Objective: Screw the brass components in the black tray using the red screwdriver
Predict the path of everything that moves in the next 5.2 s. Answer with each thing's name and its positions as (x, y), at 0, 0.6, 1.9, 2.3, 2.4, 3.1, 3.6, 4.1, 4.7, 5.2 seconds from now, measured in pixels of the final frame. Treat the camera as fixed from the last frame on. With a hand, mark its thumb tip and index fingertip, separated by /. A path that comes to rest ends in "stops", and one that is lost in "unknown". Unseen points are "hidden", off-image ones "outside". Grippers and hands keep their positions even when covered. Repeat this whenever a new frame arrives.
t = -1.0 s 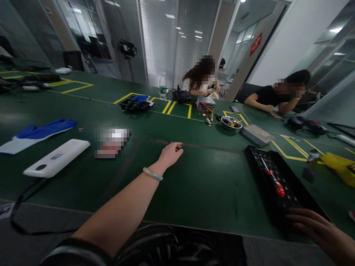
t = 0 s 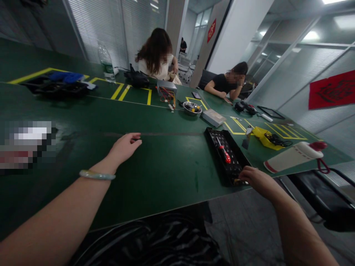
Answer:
black plastic tray: (227, 154) (229, 156) (152, 152) (148, 151) stops
small brass-colored connector board: (240, 182) (156, 153) (156, 153) (156, 153) (156, 153) (156, 152) (158, 153) (146, 173) (146, 181) (145, 183)
right hand: (241, 177)/(240, 180) (245, 161)/(249, 158) (170, 151)/(174, 150) (156, 174)/(154, 177) (155, 177)/(155, 179) (163, 157)/(160, 157) (163, 153)/(160, 151) (155, 175)/(152, 172) (152, 177)/(151, 180) (152, 179)/(153, 183)

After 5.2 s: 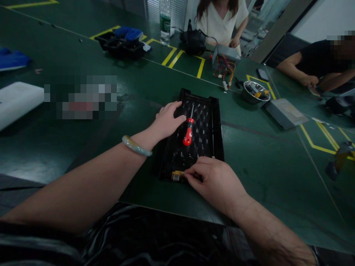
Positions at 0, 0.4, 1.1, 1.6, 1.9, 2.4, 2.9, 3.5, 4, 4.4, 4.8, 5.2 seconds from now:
red and black screwdriver: (189, 131) (189, 131) (189, 131) (189, 131) (189, 131) (189, 131) (203, 139) (261, 141) (272, 140) (261, 140) (255, 140) (252, 142)
left hand: (184, 116)/(182, 102) (184, 117)/(181, 102) (179, 119)/(182, 102) (179, 119)/(181, 102) (179, 119)/(181, 102) (187, 115)/(188, 118) (189, 112)/(194, 116) (189, 112)/(193, 115) (194, 153)/(199, 152) (181, 173)/(188, 167) (179, 165)/(184, 164) (182, 156)/(188, 158)
right hand: (188, 173)/(188, 178) (187, 174)/(188, 177) (200, 173)/(192, 169) (193, 174)/(193, 177) (192, 175)/(190, 177) (201, 144)/(188, 131) (207, 141)/(200, 132) (240, 148)/(245, 140) (261, 141)/(262, 132) (249, 142)/(254, 134) (244, 141)/(248, 134) (238, 144)/(244, 136)

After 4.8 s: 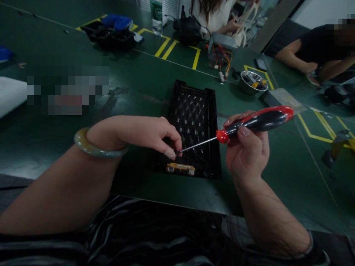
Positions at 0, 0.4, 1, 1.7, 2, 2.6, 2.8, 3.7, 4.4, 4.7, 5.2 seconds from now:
red and black screwdriver: (248, 126) (245, 127) (256, 126) (270, 126) (268, 125) (266, 126) (261, 127) (229, 134) (235, 133) (240, 133) (234, 133)
left hand: (174, 157)/(179, 156) (176, 148)/(184, 150) (178, 145)/(181, 141) (179, 140)/(186, 139) (180, 139)/(184, 138) (180, 140)/(183, 138) (177, 145)/(180, 141) (167, 161)/(167, 161) (168, 161)/(165, 159) (166, 158)/(162, 157) (168, 154)/(164, 157)
right hand: (238, 128)/(242, 120) (232, 131)/(238, 123) (244, 127)/(252, 118) (261, 127)/(271, 117) (261, 126)/(270, 117) (253, 127)/(266, 118) (246, 130)/(260, 120) (212, 146)/(219, 137) (219, 151)/(223, 138) (220, 150)/(229, 139) (213, 150)/(221, 140)

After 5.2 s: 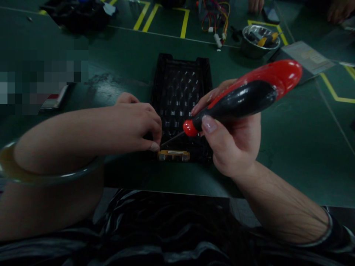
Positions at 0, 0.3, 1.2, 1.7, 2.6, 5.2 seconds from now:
red and black screwdriver: (233, 103) (254, 94) (235, 96) (241, 95) (235, 103) (184, 98)
right hand: (200, 125)/(208, 108) (214, 118)/(229, 91) (208, 118)/(215, 101) (211, 116)/(221, 95) (203, 127)/(209, 110) (141, 131)/(160, 122)

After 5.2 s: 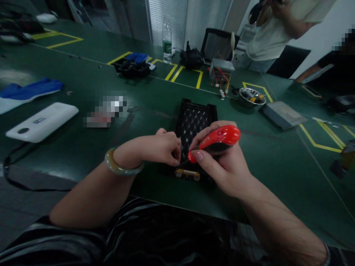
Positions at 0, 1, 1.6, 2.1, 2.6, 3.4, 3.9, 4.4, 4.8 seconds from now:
red and black screwdriver: (212, 143) (194, 130) (200, 130) (202, 123) (224, 116) (235, 115) (227, 117) (222, 119) (221, 119)
right hand: (191, 155)/(197, 152) (182, 144)/(179, 105) (183, 145)/(199, 107) (194, 135)/(195, 97) (218, 122)/(220, 111) (227, 122)/(226, 109) (223, 121)/(228, 118) (218, 123)/(223, 118) (217, 125)/(223, 121)

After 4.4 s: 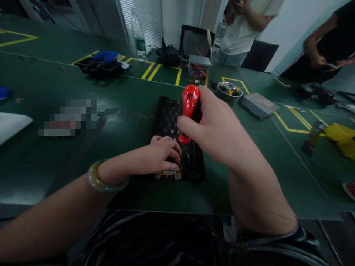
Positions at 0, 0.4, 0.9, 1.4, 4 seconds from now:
red and black screwdriver: (188, 112) (187, 112) (186, 112) (181, 117) (202, 132)
right hand: (184, 116)/(190, 111) (183, 119)/(189, 114) (182, 119)/(188, 114) (179, 128)/(182, 120) (178, 153)/(187, 128)

